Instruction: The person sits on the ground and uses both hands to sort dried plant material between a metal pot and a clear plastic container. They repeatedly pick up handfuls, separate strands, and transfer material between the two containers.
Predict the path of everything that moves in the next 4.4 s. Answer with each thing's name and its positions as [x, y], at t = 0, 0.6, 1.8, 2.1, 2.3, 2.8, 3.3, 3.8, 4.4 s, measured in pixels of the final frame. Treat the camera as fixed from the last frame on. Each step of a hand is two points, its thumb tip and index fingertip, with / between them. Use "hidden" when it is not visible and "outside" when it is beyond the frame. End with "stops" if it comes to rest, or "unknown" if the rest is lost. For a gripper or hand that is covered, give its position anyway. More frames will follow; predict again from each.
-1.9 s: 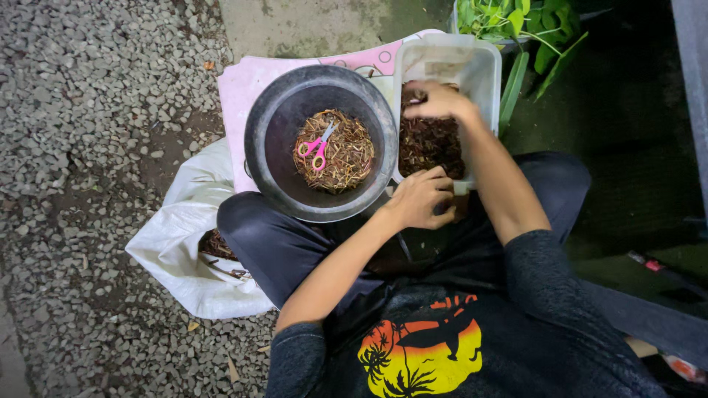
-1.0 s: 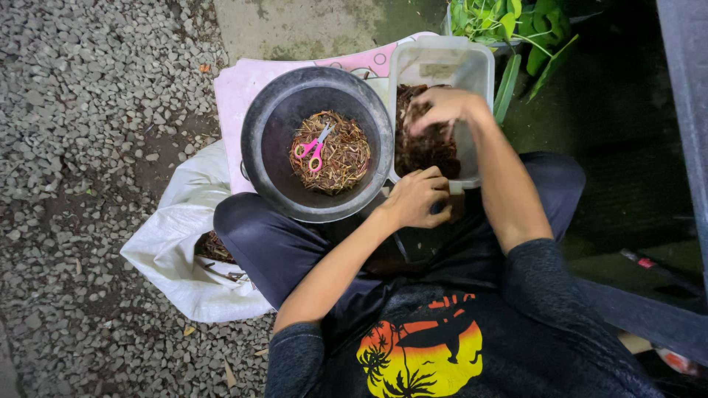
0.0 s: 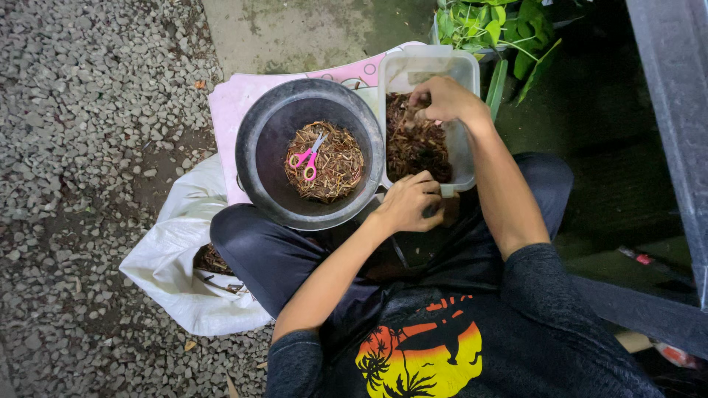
dark brown dried plant material: [416, 137] [415, 138] [411, 136] [412, 136] [415, 137] [417, 137] [414, 127] [417, 121] [417, 121]
left hand: [440, 216]/[434, 208] [440, 214]/[431, 208] [440, 213]/[429, 208] [440, 214]/[429, 209] [440, 213]/[431, 208] [442, 215]/[434, 208] [436, 212]/[433, 202] [424, 191]/[439, 170] [422, 193]/[438, 173]
right hand: [418, 117]/[413, 106] [411, 115]/[419, 123] [400, 172]/[399, 153] [410, 157]/[401, 153] [413, 135]/[403, 124] [428, 126]/[415, 118] [412, 133]/[422, 127] [412, 133]/[408, 123] [415, 132]/[405, 130]

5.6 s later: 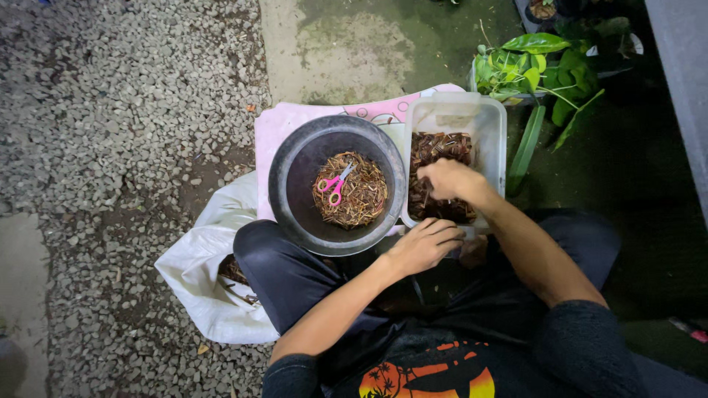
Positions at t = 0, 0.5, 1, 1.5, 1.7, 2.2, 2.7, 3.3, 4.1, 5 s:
left hand: [445, 252]/[459, 243] [448, 255]/[459, 244] [445, 251]/[458, 245] [455, 264]/[461, 250] [454, 267]/[456, 255] [459, 272]/[465, 250] [456, 273]/[463, 249] [454, 275]/[452, 254] [452, 280]/[450, 257] [453, 274]/[449, 254]
right hand: [436, 192]/[422, 179] [434, 199]/[423, 164] [429, 201]/[417, 190] [444, 164]/[438, 151] [438, 158]/[431, 152] [426, 214]/[419, 203] [444, 157]/[441, 138] [425, 197]/[432, 174] [433, 187]/[429, 171] [420, 212]/[415, 166]

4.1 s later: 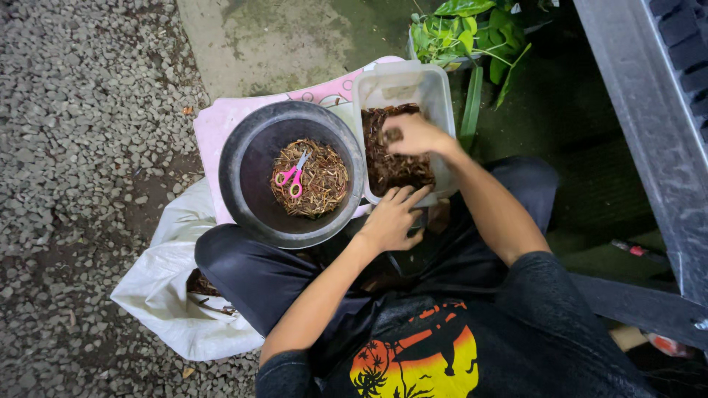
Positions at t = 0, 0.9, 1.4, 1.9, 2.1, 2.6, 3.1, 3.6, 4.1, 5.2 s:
clear plastic container: [406, 133] [406, 133] [406, 133] [406, 133] [406, 133] [406, 133] [434, 100] [458, 80] [454, 73] [435, 87]
dark brown dried plant material: [396, 149] [395, 145] [397, 148] [395, 141] [391, 146] [400, 146] [422, 115] [434, 82] [433, 63] [410, 92]
left hand: [419, 236]/[414, 215] [419, 231]/[413, 212] [419, 233]/[414, 213] [416, 235]/[411, 213] [415, 234]/[418, 208] [411, 226]/[414, 204] [272, 166]/[244, 153] [260, 167]/[230, 157] [260, 165]/[233, 154] [262, 164]/[235, 153]
right hand: [385, 151]/[378, 135] [380, 180]/[366, 135] [381, 135]/[377, 118] [400, 104]/[407, 85] [401, 102]/[405, 93] [426, 113]/[446, 85] [473, 118]/[469, 114] [482, 108]/[487, 98] [472, 105]/[484, 94] [460, 112]/[476, 90]

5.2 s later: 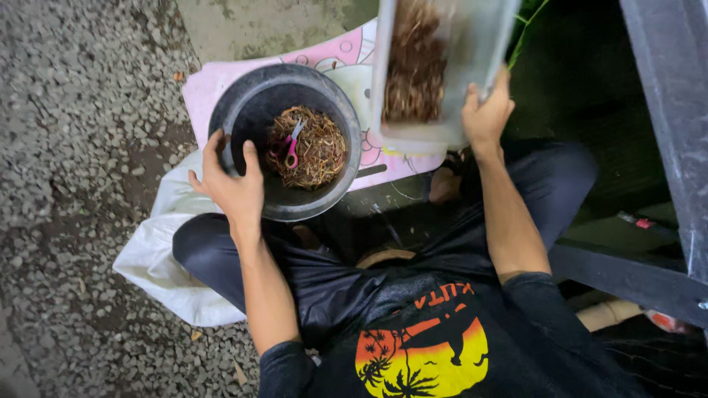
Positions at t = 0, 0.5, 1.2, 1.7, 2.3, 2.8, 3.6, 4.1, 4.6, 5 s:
clear plastic container: [445, 57] [435, 62] [407, 96] [403, 106] stops
dark brown dried plant material: [416, 62] [414, 62] [398, 114] [390, 118] [388, 121] [401, 125] [387, 129] [391, 128] [395, 127] [396, 119]
left hand: [251, 145]/[221, 133] [252, 147]/[207, 128] [252, 153]/[208, 129] [252, 141]/[219, 120] [273, 139]/[268, 133] [246, 142]/[243, 136] [274, 144]/[272, 138] [248, 145]/[246, 140] [262, 143]/[260, 139] [266, 136]/[263, 131]
right hand: [472, 86]/[492, 60] [470, 87]/[493, 58] [447, 109]/[458, 78] [392, 109]/[387, 89] [401, 116]/[400, 102] [390, 146]/[374, 126] [414, 79]/[388, 78] [403, 99]/[414, 110] [402, 108]/[401, 104] [398, 106]/[399, 96]

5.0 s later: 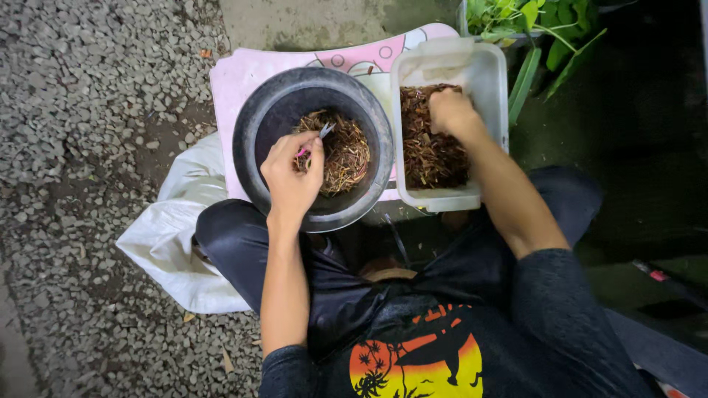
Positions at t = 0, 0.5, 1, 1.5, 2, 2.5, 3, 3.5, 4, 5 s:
dark brown dried plant material: [434, 136] [427, 114] stops
left hand: [317, 140]/[315, 135] [311, 154]/[306, 145] [339, 189]/[335, 179] [336, 186]/[334, 180] [272, 155]/[269, 149] [332, 147]/[331, 103] [324, 139]/[335, 132] [315, 126]/[312, 109] [346, 154]/[353, 145] [335, 123]/[332, 110]
right hand: [439, 124]/[441, 114] [462, 141]/[458, 134] [464, 139]/[454, 128] [468, 136]/[462, 135] [468, 116]/[461, 117] [425, 118]/[414, 98] [421, 121]/[416, 105] [420, 120]/[415, 106] [425, 119]/[420, 106] [424, 112]/[422, 104]

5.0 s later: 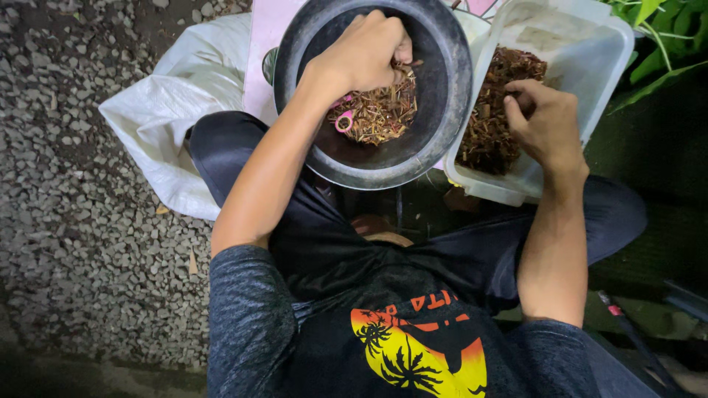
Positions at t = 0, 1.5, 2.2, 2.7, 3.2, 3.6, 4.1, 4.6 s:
left hand: [398, 76]/[401, 57] [449, 93]/[454, 86] [384, 88]/[398, 70] [418, 57]/[400, 36] [361, 87]/[360, 69] [381, 78]/[380, 61] [379, 91]/[389, 80] [398, 102]/[407, 64]
right hand: [509, 98]/[510, 86] [461, 102]/[466, 94] [583, 69]/[583, 70] [568, 67]/[567, 69] [553, 61]/[557, 60] [543, 61]/[548, 60] [532, 69]/[535, 64] [528, 71]/[531, 65]

